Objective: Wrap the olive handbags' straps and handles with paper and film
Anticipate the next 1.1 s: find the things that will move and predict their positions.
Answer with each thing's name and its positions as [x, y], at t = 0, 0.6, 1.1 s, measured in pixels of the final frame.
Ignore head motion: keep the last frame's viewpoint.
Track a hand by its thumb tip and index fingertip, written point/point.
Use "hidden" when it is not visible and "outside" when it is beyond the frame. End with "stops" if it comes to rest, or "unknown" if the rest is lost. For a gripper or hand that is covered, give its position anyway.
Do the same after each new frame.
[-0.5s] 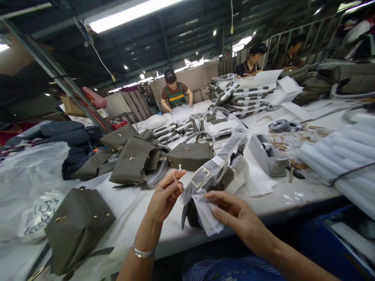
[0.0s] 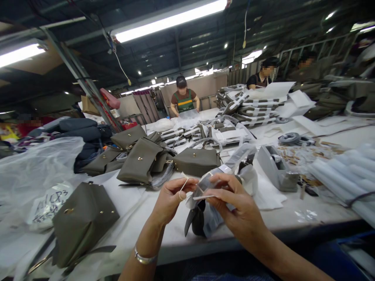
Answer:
brown hang tag with white string: [185, 183] [200, 196] [185, 204]
left hand: [186, 193]/[194, 181] [195, 203]/[206, 198] [174, 209]/[171, 204]
right hand: [211, 197]/[203, 196] [205, 197]/[197, 199] [210, 191]/[198, 185]

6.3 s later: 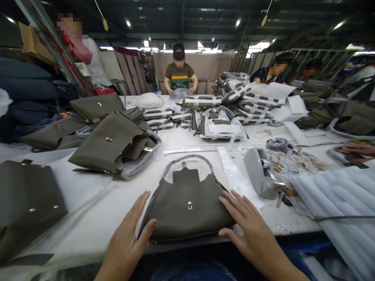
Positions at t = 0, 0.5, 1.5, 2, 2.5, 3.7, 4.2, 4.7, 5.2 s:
olive handbag with gold clasp: [187, 205] [189, 201] [199, 197] [197, 196] [194, 194] [188, 200] [188, 198] stops
white tissue paper sheet: hidden hidden [93, 208] [93, 208] [84, 202] [183, 150] [187, 154] [183, 148] [189, 198]
left hand: [155, 219]/[152, 194] [169, 220]/[189, 209] [192, 231]/[197, 214] unknown
right hand: [219, 226]/[219, 197] [212, 218]/[195, 206] [134, 207]/[124, 201] [101, 188]/[92, 189] [102, 177]/[96, 178] [184, 166]/[189, 150] [180, 162]/[182, 155] [181, 160]/[178, 155] [195, 228]/[184, 205]

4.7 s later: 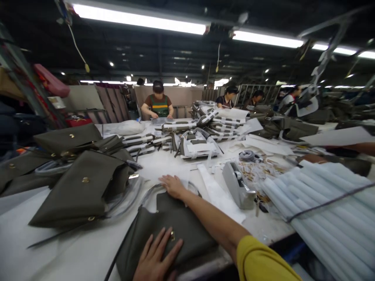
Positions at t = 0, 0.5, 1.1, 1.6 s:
white tissue paper sheet: [164, 172] [170, 226] [168, 235] hidden
right hand: [163, 185]/[159, 179] [177, 263]/[164, 237] [174, 259]/[162, 232] unknown

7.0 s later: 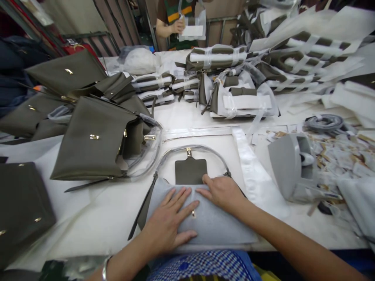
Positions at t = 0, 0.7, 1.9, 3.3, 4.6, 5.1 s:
olive handbag with gold clasp: [195, 207] [191, 211] [191, 214] hidden [194, 218] [190, 226]
white tissue paper sheet: [196, 215] [193, 217] [191, 222] hidden [199, 228] [177, 223]
left hand: [194, 235]/[199, 202] [195, 242]/[199, 207] [194, 244]/[192, 218] unknown
right hand: [198, 188]/[207, 182] [202, 213]/[195, 193] [207, 210]/[189, 209] outside/[366, 262] unknown

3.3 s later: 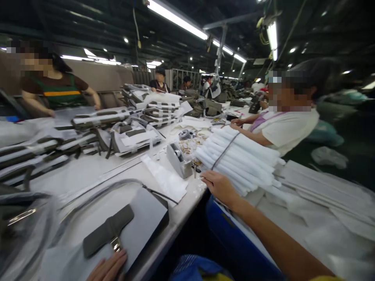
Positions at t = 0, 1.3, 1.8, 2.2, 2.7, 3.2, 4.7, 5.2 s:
olive handbag with gold clasp: hidden [109, 245] [107, 258] [103, 257] [106, 256] [104, 259] hidden hidden
white tissue paper sheet: hidden [118, 250] [89, 272] [93, 274] [99, 271] [94, 278] hidden hidden
flat white foam pad: hidden [292, 210] [89, 256] [104, 248] [98, 265] [100, 264] hidden hidden
right hand: [202, 179]/[198, 179] [299, 204]/[284, 185] [90, 244]/[66, 245] [131, 246]/[108, 235] [122, 273]/[100, 257] [125, 269]/[102, 255] [234, 173]/[232, 167] [258, 171]/[258, 167]

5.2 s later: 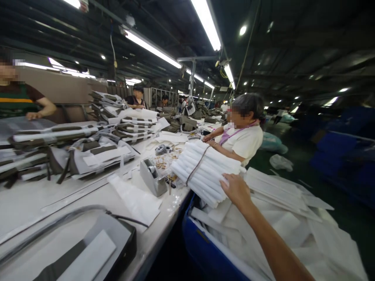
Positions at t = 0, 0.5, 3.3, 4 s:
white foam roll: [211, 172] [209, 212] [93, 273] [70, 266]
right hand: [224, 179]/[224, 175] [248, 227]/[234, 209] outside [133, 211]/[127, 209]

